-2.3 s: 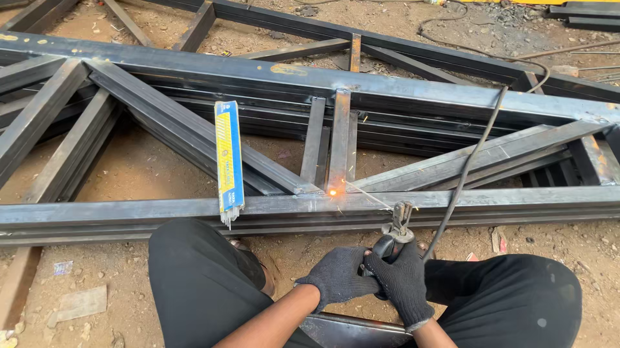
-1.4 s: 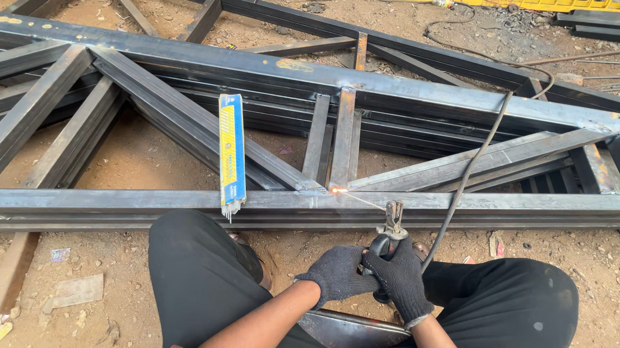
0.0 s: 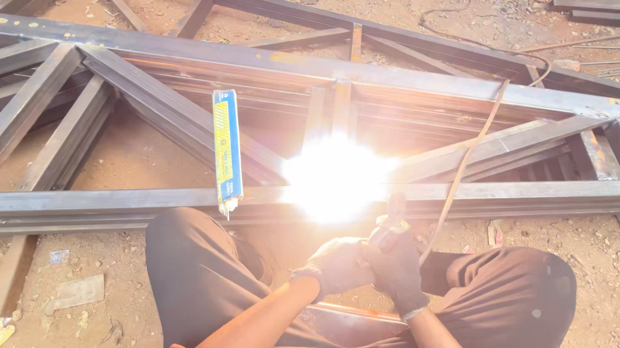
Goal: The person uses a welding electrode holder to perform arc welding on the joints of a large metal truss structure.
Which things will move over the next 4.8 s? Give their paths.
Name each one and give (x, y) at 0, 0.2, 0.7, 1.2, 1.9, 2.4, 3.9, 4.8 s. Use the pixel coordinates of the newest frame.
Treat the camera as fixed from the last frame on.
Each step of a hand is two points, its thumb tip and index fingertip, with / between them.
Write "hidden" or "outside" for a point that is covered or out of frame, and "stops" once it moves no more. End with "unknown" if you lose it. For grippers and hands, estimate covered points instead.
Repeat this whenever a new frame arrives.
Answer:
left hand: (371, 274)/(372, 268) (377, 279)/(369, 258) (376, 280)/(367, 259) (376, 280)/(369, 265) (377, 280)/(366, 258) (377, 280)/(366, 259) (374, 279)/(361, 255) (372, 273)/(371, 259)
right hand: (361, 245)/(387, 227) (361, 246)/(388, 230) (358, 247)/(388, 230) (363, 244)/(387, 219) (358, 248)/(385, 233) (358, 249)/(385, 232) (360, 247)/(390, 229) (358, 242)/(373, 225)

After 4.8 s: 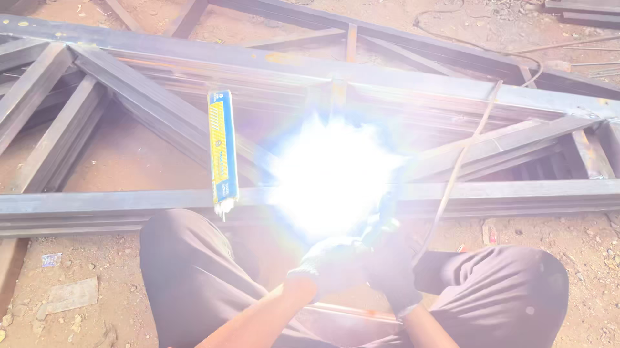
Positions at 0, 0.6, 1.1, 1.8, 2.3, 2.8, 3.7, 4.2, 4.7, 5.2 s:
welding electrode holder with electrode and cable: (382, 228) (380, 228) (380, 229) (375, 228) (376, 227) (413, 226) (380, 226) (386, 225) (382, 226) (380, 225)
left hand: (368, 273)/(368, 259) (371, 280)/(362, 256) (367, 270)/(360, 261) (368, 280)/(354, 257) (370, 279)/(354, 255) (380, 266)/(367, 233) (371, 272)/(362, 255) (370, 272)/(360, 251) (369, 273)/(355, 252) (371, 275)/(357, 254)
right hand: (355, 242)/(369, 225) (354, 247)/(381, 232) (354, 244)/(384, 226) (350, 247)/(375, 231) (351, 246)/(376, 230) (398, 225)/(403, 221) (356, 242)/(379, 226) (358, 241)/(387, 224) (355, 242)/(380, 228) (355, 242)/(376, 229)

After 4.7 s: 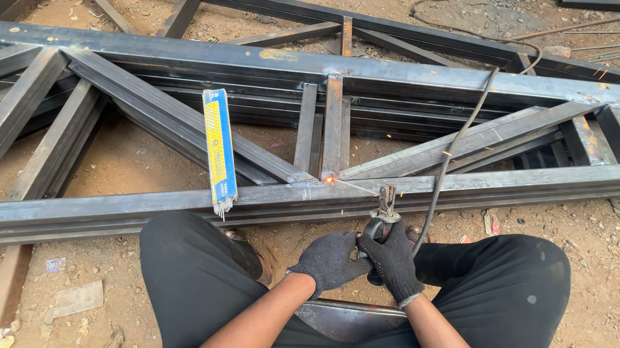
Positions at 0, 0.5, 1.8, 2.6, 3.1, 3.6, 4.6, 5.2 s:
welding electrode holder with electrode and cable: (383, 220) (381, 219) (385, 220) (368, 215) (365, 214) (363, 214) (395, 228) (387, 235)

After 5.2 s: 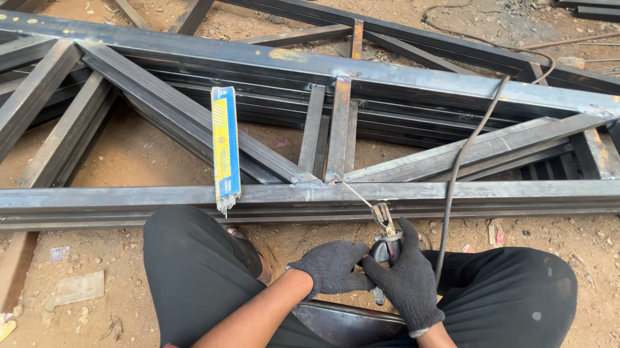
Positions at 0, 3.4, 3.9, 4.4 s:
left hand: (373, 287)/(364, 262) (288, 185)/(269, 183) (306, 172)/(292, 171) (317, 107)/(320, 111)

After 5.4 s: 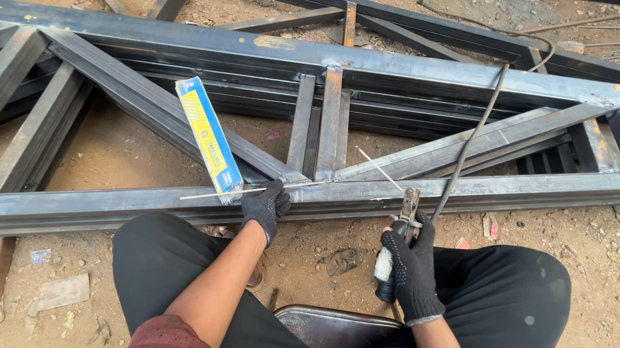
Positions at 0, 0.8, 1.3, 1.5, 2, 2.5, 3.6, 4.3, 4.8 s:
welding electrode holder with electrode and cable: (403, 226) (381, 241) (381, 242) (381, 241) (391, 238) (384, 241) (382, 238) (378, 237) (377, 238)
left hand: (280, 182)/(274, 183) (282, 179)/(279, 185) (283, 178)/(282, 185) (283, 178)/(281, 185) (283, 176)/(282, 184) (284, 176)/(282, 184) (267, 174)/(269, 181) stops
right hand: (387, 232)/(410, 214) (350, 260)/(398, 220) (351, 263)/(398, 221) (351, 262)/(398, 222) (358, 258)/(408, 221) (355, 263)/(400, 221) (354, 260)/(400, 220) (349, 260)/(394, 219) (348, 260)/(393, 220)

